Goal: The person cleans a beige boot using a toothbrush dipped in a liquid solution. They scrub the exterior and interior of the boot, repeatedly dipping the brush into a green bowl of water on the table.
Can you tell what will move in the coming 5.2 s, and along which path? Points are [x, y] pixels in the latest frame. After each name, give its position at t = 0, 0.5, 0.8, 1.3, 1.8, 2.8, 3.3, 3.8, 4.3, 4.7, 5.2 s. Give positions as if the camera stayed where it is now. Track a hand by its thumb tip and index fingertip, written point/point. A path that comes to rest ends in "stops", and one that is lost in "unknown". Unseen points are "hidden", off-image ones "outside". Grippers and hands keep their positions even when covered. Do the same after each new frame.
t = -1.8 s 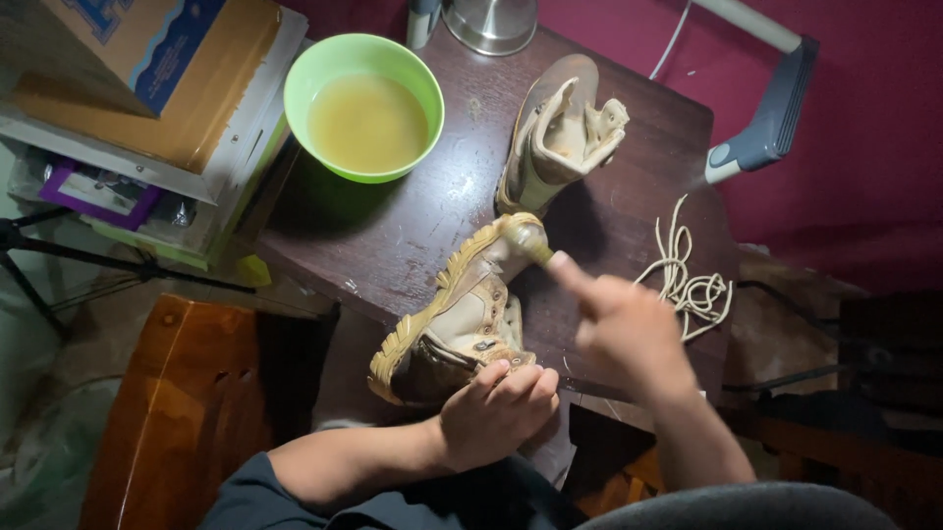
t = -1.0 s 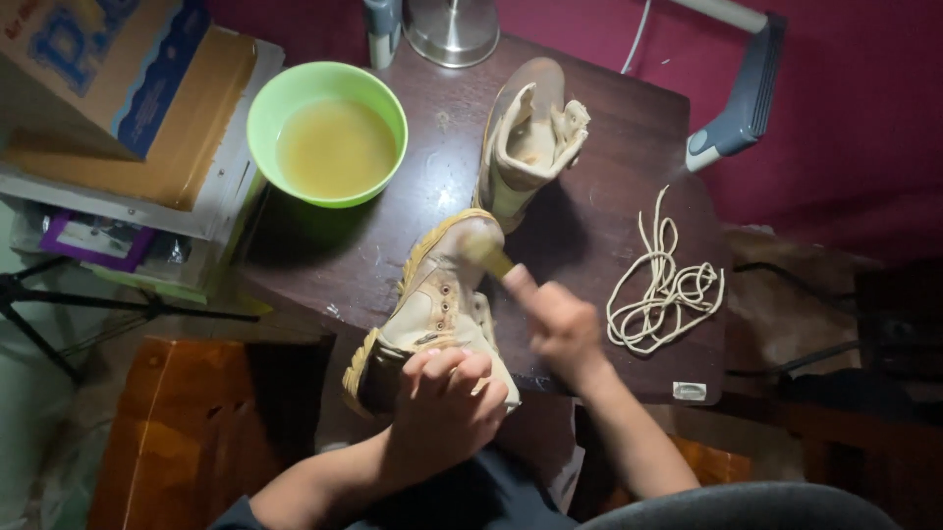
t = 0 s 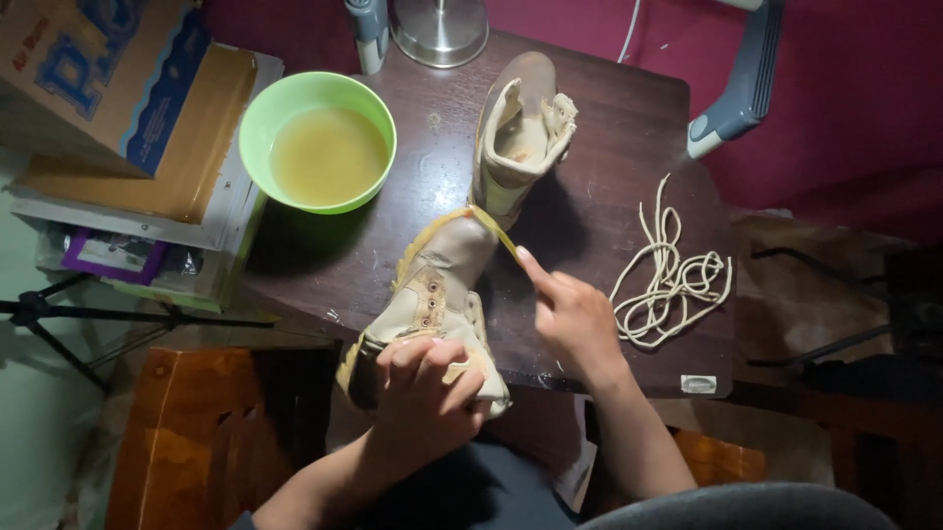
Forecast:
beige boot: [432, 312] [428, 320] [432, 313] [405, 300] [390, 285] stops
yellow toothbrush: [504, 238] [537, 258] [513, 266] [471, 261] [453, 285] [453, 272] [455, 273] [448, 276] [447, 262] [457, 259] [438, 233]
left hand: [477, 381]/[471, 382] [471, 395]/[472, 389] [462, 392]/[457, 382] [385, 332]/[363, 330] [335, 293]/[317, 307] [355, 286]/[338, 303] [339, 283]/[323, 300] [349, 286]/[332, 304] [359, 286]/[342, 305] [364, 286]/[345, 305] [382, 311]/[362, 329]
right hand: [552, 305]/[520, 252] [569, 319]/[553, 274] [537, 330]/[527, 284] [493, 332]/[481, 286] [476, 366]/[466, 313] [458, 349]/[460, 296] [462, 349]/[462, 296] [459, 356]/[456, 302] [476, 340]/[460, 286] [502, 324]/[475, 279] [492, 301]/[457, 250]

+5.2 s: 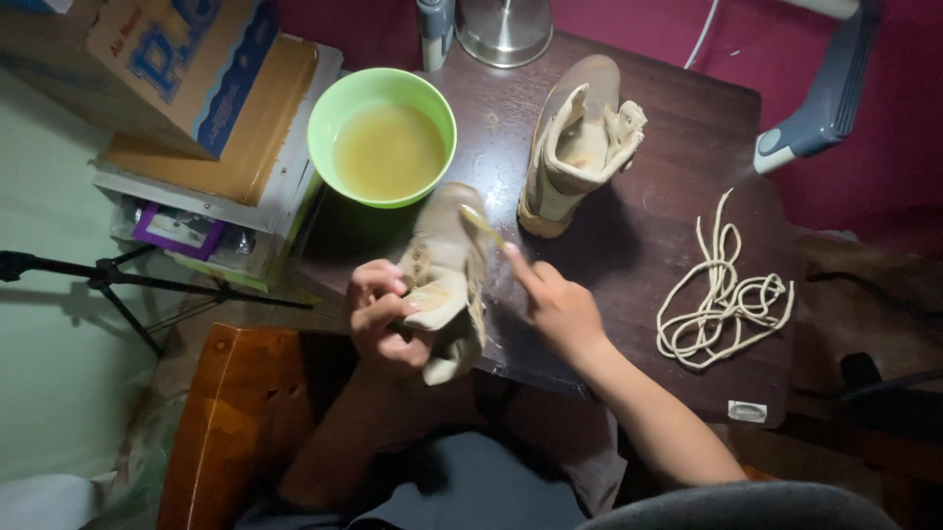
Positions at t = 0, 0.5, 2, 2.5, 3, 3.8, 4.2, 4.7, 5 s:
beige boot: [442, 283] [450, 284] [474, 294] [473, 299] [473, 298] [466, 300] [446, 293] stops
yellow toothbrush: [488, 231] [481, 242] [417, 139] [431, 136] [436, 128] [428, 130] [418, 134] [467, 133] [477, 125]
green plastic bowl: [382, 137] [382, 137] [382, 137] [382, 137] [382, 137] [382, 137] [382, 137] [434, 113] [445, 113]
left hand: [432, 304]/[411, 320] [438, 324]/[425, 318] [445, 321]/[451, 299] [448, 320]/[448, 301] [445, 321]/[449, 299] [432, 321]/[433, 291] [332, 162]/[285, 138] [415, 159]/[378, 123] [409, 181]/[390, 116]
right hand: [535, 302]/[506, 249] [544, 300]/[506, 253] [447, 139]/[454, 142] [463, 141]/[463, 133] [466, 139]/[461, 135] [466, 151]/[457, 138] [456, 159]/[445, 141] [498, 162]/[493, 155] [510, 176]/[501, 134]

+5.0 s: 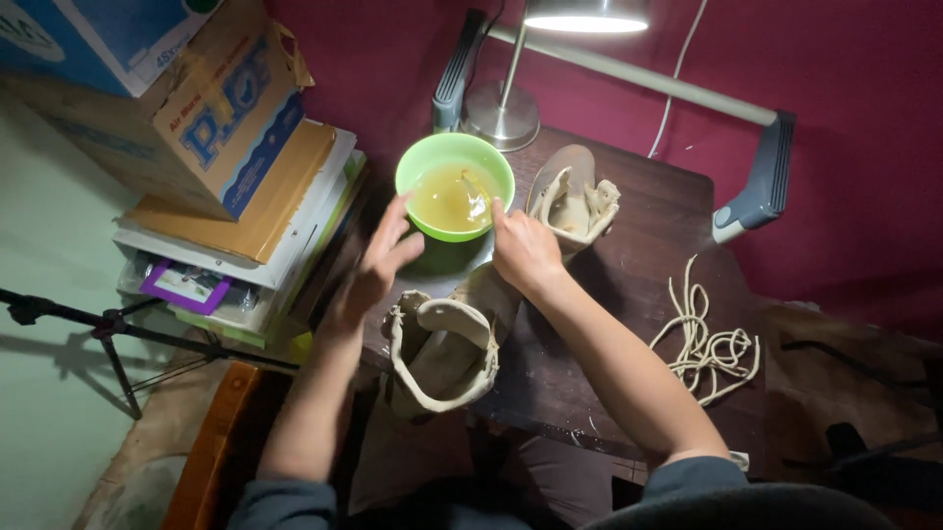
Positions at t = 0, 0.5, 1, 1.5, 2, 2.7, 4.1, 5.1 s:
yellow toothbrush: [480, 194] [486, 193] [489, 195] [491, 199] [490, 204] [492, 324] [485, 309] [487, 319]
left hand: [426, 236]/[411, 185] [438, 323]/[456, 302] [434, 330]/[442, 338] [412, 348]/[412, 345] [419, 349]/[416, 344] [424, 338]/[431, 341] [425, 325]/[436, 332] [476, 390]/[477, 415]
right hand: [508, 236]/[500, 203] [513, 249]/[501, 207] [520, 253]/[504, 212] [521, 248]/[504, 214] [517, 251]/[502, 218] [555, 399]/[515, 340] [537, 369]/[501, 329] [513, 379]/[501, 331]

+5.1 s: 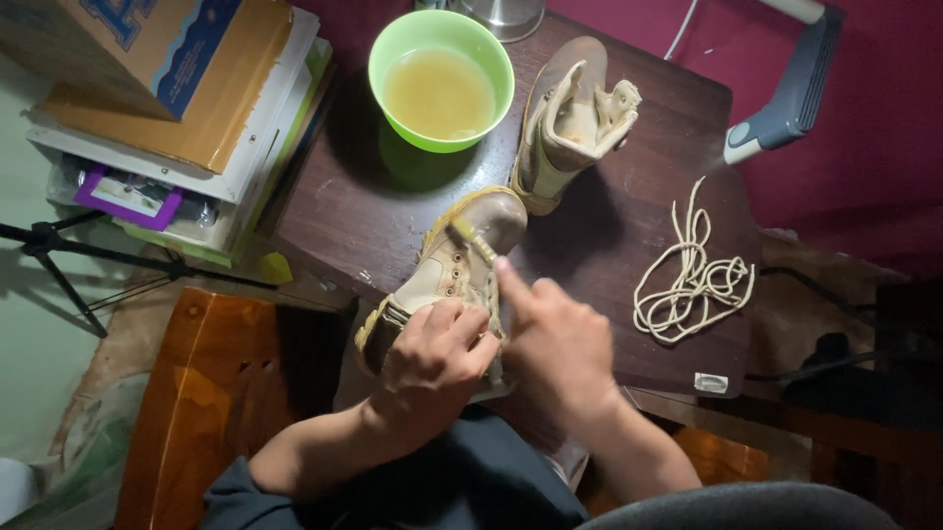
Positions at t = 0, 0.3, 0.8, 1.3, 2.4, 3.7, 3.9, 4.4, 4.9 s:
beige boot: [445, 287] [445, 296] [440, 301] [454, 293] [481, 289] [441, 268] [439, 268] [420, 269] [401, 272]
yellow toothbrush: [482, 246] [496, 247] [464, 261] [503, 260] [578, 229] [504, 206] [470, 238] [486, 235] [490, 205]
left hand: [471, 326]/[473, 353] [496, 345]/[492, 362] [496, 354]/[494, 375] [502, 343]/[489, 357] [520, 334]/[513, 349] [390, 293]/[421, 293] [389, 290]/[424, 294] [368, 277]/[393, 280] [348, 275]/[352, 273]
right hand: [509, 313]/[498, 259] [535, 314]/[508, 259] [528, 319]/[490, 277] [552, 311]/[529, 278] [603, 302]/[589, 248] [537, 273]/[521, 224] [528, 286]/[497, 257] [545, 272]/[513, 245] [538, 242]/[509, 219]

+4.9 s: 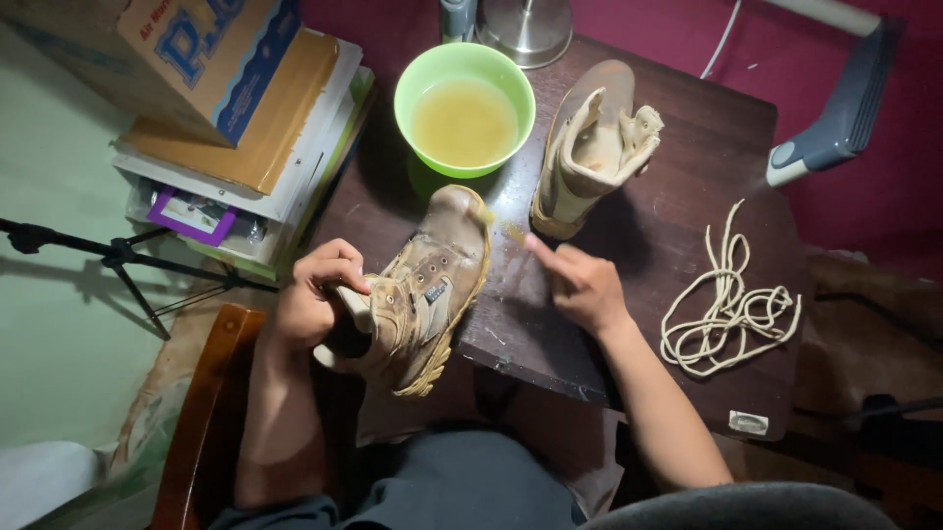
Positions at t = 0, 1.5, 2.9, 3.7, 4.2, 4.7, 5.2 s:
beige boot: [417, 294] [410, 292] [419, 288] [426, 286] [431, 282] [427, 298] [453, 322]
yellow toothbrush: [508, 230] [491, 283] [506, 273] [537, 218] [540, 202] [533, 251] [549, 267]
left hand: [367, 296]/[369, 295] [364, 294]/[347, 293] [366, 283]/[355, 286] [359, 278]/[363, 279] [357, 264]/[364, 262] [358, 281]/[391, 294] [421, 315]/[427, 338]
right hand: [557, 267]/[526, 243] [551, 308]/[516, 293] [560, 299]/[526, 283] [588, 262]/[559, 239] [586, 250]/[562, 223] [580, 297]/[548, 264] [590, 332]/[569, 287]

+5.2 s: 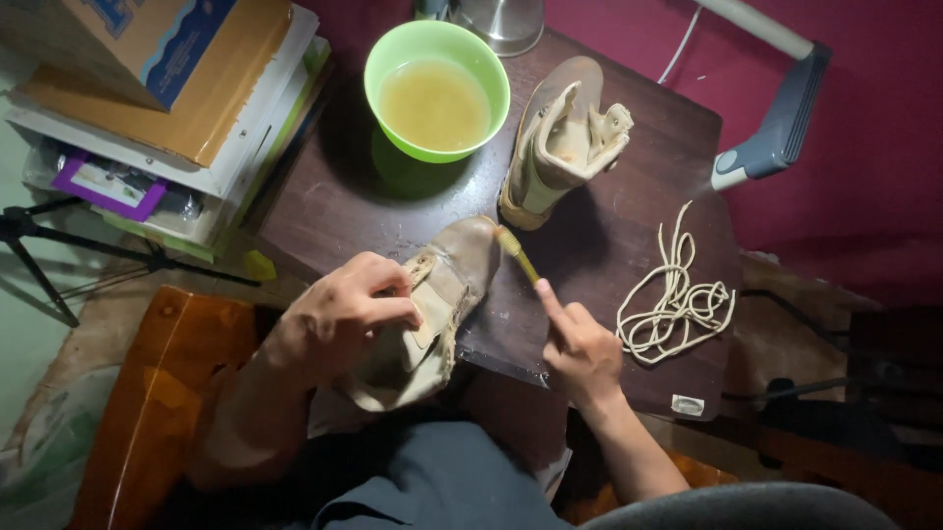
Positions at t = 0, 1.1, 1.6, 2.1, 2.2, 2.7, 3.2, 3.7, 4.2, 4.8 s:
beige boot: [430, 312] [436, 308] [447, 311] [447, 312] [450, 312] [451, 316] [450, 311] [446, 307] [444, 313] [439, 313]
yellow toothbrush: [522, 259] [526, 249] [476, 252] [535, 254] [539, 241] [524, 252] [501, 266] [533, 243] [511, 253] [487, 283]
left hand: [397, 304]/[403, 328] [411, 310]/[423, 328] [425, 328]/[436, 340] [418, 336]/[434, 342] [425, 337]/[433, 348] [426, 336]/[439, 347] [428, 331]/[433, 342] [411, 329]/[426, 340] [409, 330]/[411, 347] [414, 324]/[409, 334]
right hand: [558, 324]/[542, 279] [582, 323]/[548, 271] [535, 311]/[496, 267] [557, 325]/[546, 275] [557, 317]/[547, 263] [566, 314]/[538, 268] [560, 299]/[531, 280] [575, 290]/[554, 259] [575, 281]/[536, 266] [558, 309]/[517, 296]

